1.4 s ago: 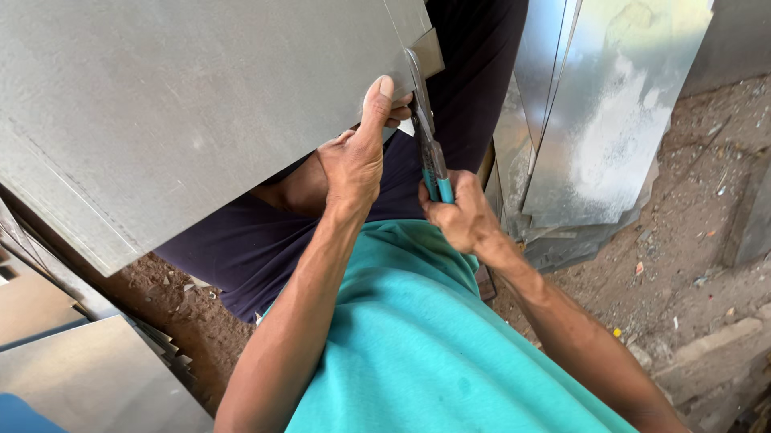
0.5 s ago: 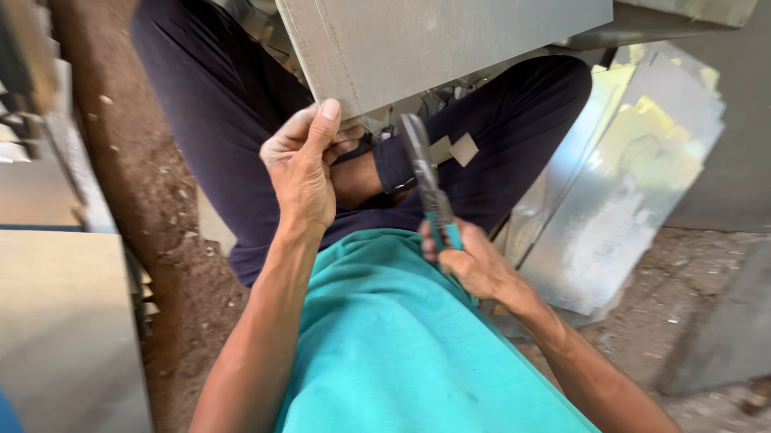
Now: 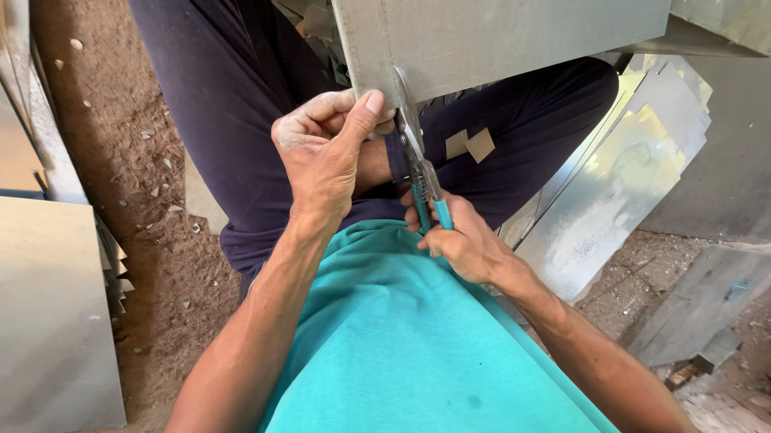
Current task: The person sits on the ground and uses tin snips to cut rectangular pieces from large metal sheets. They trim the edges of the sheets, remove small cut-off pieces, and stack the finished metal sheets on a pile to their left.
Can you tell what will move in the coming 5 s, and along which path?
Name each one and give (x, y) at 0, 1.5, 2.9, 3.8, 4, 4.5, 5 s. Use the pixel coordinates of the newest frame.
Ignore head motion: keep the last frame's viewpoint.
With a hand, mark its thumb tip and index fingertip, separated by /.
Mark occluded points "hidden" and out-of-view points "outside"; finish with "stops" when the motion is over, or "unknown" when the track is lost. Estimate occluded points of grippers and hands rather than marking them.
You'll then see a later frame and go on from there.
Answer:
tin snips with teal handles: (418, 162) (486, 173) (471, 195) (440, 207) stops
plain grey metal sheet: (494, 36) (363, 23) hidden hidden hidden hidden hidden
blue and silver metal sheet: (54, 319) (54, 319) (54, 319) (54, 319) (54, 319) outside outside
left hand: (373, 100)/(375, 101) (520, 107)/(511, 105) outside (101, 249)/(134, 231) (60, 283)/(100, 259) outside (490, 117)/(495, 119)
right hand: (430, 240)/(407, 207) (476, 233)/(464, 224) (476, 251)/(467, 243) (447, 214)/(462, 191) (413, 209)/(421, 185) (259, 284)/(237, 227) (546, 122)/(542, 105)

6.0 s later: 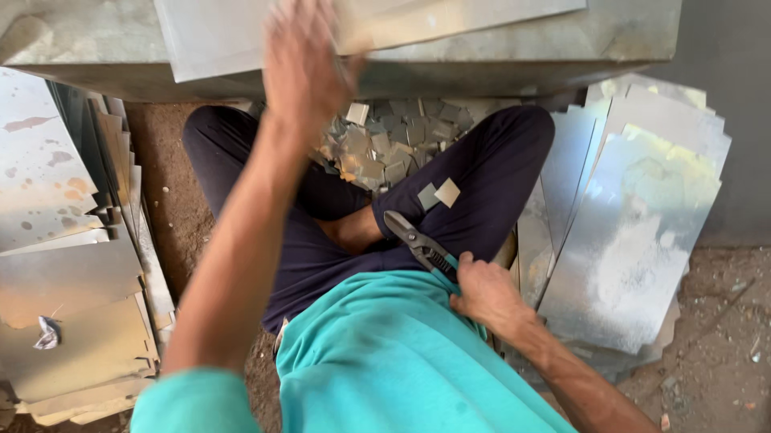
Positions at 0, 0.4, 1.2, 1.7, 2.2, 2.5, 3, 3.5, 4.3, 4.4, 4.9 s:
tin snips with teal handles: (428, 250) (441, 238) (465, 312) (396, 291) (346, 278) (350, 264) (346, 265) (413, 219) (507, 238) (475, 229) (410, 223)
blue and silver metal sheet: (310, 93) (325, 83) (325, 83) (325, 83) (325, 83) (325, 83) (325, 83) (325, 83) (345, 82) (354, 84) (321, 95)
small shiny square metal offcut: (447, 192) (447, 192) (447, 192) (449, 200) (432, 199) (421, 198) (402, 197) hidden hidden hidden hidden
small dull square metal offcut: (428, 196) (428, 196) (428, 196) (428, 196) (419, 200) (413, 202) (401, 206) hidden hidden hidden hidden
right hand: (457, 300)/(474, 267) (458, 280)/(466, 280) (496, 304)/(478, 296) (443, 226)/(458, 193) (425, 219)/(427, 205) (409, 251)/(409, 239) (410, 228)/(415, 206) (425, 289)/(433, 268) (441, 283)/(425, 273) (437, 275)/(420, 268) (419, 285)/(395, 253)

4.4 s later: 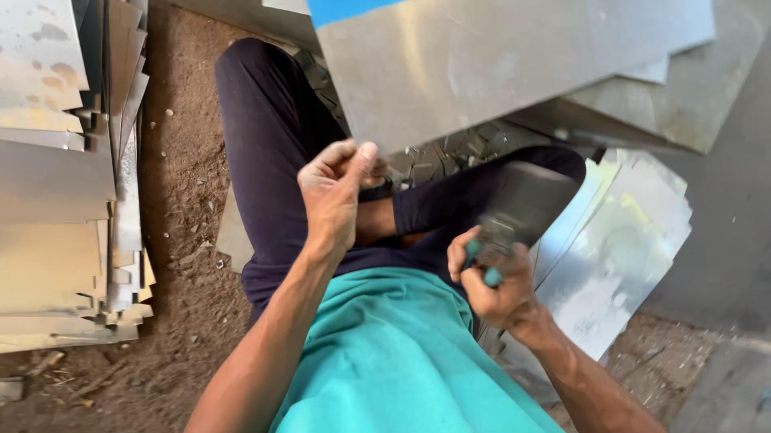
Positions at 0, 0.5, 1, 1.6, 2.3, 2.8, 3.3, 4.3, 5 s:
tin snips with teal handles: (504, 235) (430, 209) (435, 207) (485, 214) (485, 209) (495, 198) (475, 225) (405, 205) (491, 241)
blue and silver metal sheet: (494, 54) (465, 53) (459, 59) (381, 47) (384, 86) (361, 70) (362, 65) (428, 97) (391, 67)
left hand: (370, 149)/(374, 149) (379, 149)/(381, 149) (378, 155)/(380, 156) (414, 116)/(417, 157) (480, 153)/(478, 150) (466, 125)/(463, 125) (302, 120)/(307, 119) (357, 154)/(359, 150) (462, 151)/(463, 169)
right hand: (468, 269)/(455, 259) (447, 275)/(421, 239) (447, 257)/(442, 258) (485, 276)/(468, 250) (470, 267)/(459, 244) (503, 244)/(498, 241) (464, 267)/(458, 266) (421, 263)/(406, 253) (473, 296)/(460, 267)

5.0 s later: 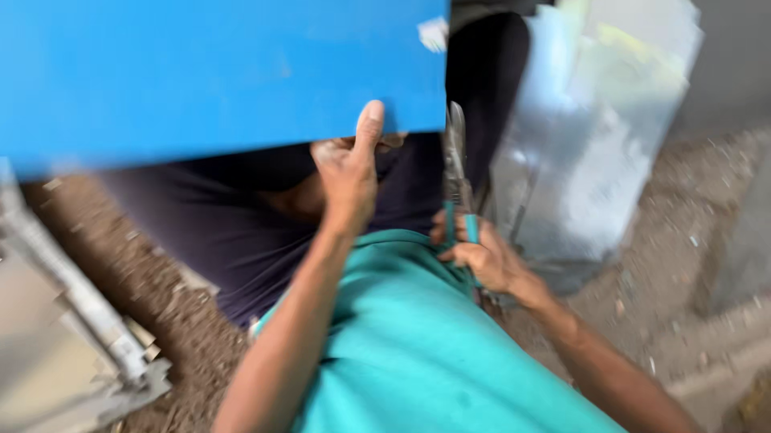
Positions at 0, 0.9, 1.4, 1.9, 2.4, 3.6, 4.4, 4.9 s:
tin snips with teal handles: (457, 186) (461, 168) (479, 166) (434, 199) (348, 207) (441, 167) (435, 151) (427, 164)
blue and silver metal sheet: (217, 72) (268, 96) (207, 97) (291, 77) (338, 59) (231, 81) (227, 78) (178, 87)
left hand: (377, 112)/(391, 129) (435, 113)/(431, 106) (444, 121)/(418, 118) (185, 206)/(194, 199) (264, 192)/(262, 181) (397, 95)/(399, 89) (393, 89)/(393, 83) (339, 140)/(331, 131)
right hand: (457, 252)/(437, 225) (460, 227)/(455, 227) (470, 225)/(467, 221) (441, 250)/(436, 250) (385, 276)/(355, 245) (440, 233)/(422, 201) (439, 205)/(435, 203) (450, 225)/(444, 222)

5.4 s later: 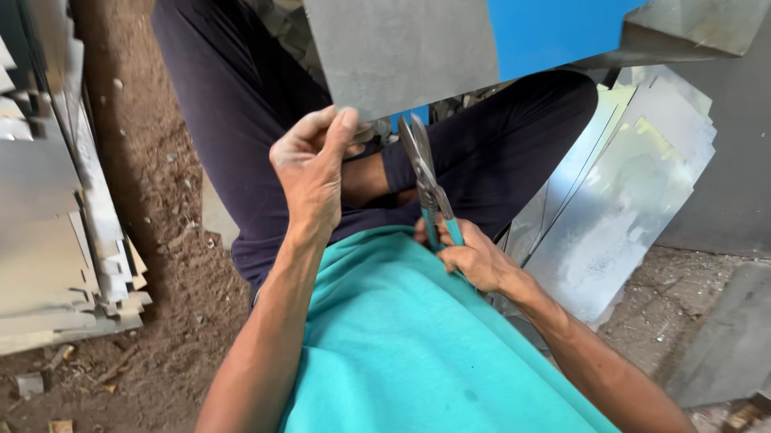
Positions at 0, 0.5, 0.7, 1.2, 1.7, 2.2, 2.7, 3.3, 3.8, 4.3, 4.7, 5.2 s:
tin snips with teal handles: (430, 192) (405, 173) (413, 176) (494, 216) (502, 200) (497, 198) (485, 205) (485, 198) (489, 214) (436, 207) (404, 168) (397, 150)
blue and silver metal sheet: (464, 42) (464, 61) (471, 64) (396, 34) (366, 70) (369, 64) outside outside hidden hidden hidden hidden
left hand: (349, 117)/(349, 112) (356, 122)/(358, 118) (358, 129)/(360, 128) (448, 93)/(439, 139) (496, 144)/(490, 140) (497, 142)/(486, 137) (484, 159)/(466, 141) outside outside (300, 68)/(287, 45) (316, 89)/(325, 81) (314, 97)/(323, 89)
right hand: (446, 256)/(424, 231) (424, 248)/(401, 220) (420, 233)/(418, 237) (482, 266)/(471, 240) (476, 258)/(470, 222) (492, 244)/(488, 240) (479, 255)/(475, 253) (477, 252)/(474, 249) (486, 259)/(476, 254) (438, 251)/(434, 250) (415, 238)/(389, 200) (409, 213)/(395, 202)

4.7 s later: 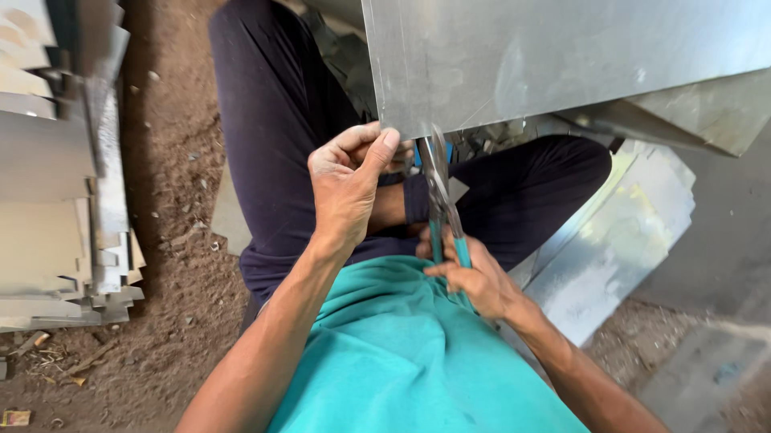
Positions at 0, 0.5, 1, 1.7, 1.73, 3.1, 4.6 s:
tin snips with teal handles: (443, 210) (439, 193) (465, 216) (502, 214) (502, 214) (461, 214) (443, 211)
blue and silver metal sheet: (548, 54) (520, 61) (471, 72) (401, 84) (400, 85) (381, 58) (481, 101)
left hand: (392, 135)/(396, 127) (388, 141)/(393, 133) (405, 59)/(414, 101) (504, 157)/(496, 152) (504, 157)/(496, 153) (412, 141)/(400, 128) (403, 50)/(396, 93)
right hand: (447, 276)/(422, 236) (443, 252)/(429, 239) (480, 273)/(459, 245) (483, 272)/(475, 235) (483, 272)/(475, 236) (465, 265)/(463, 259) (452, 266)/(436, 252)

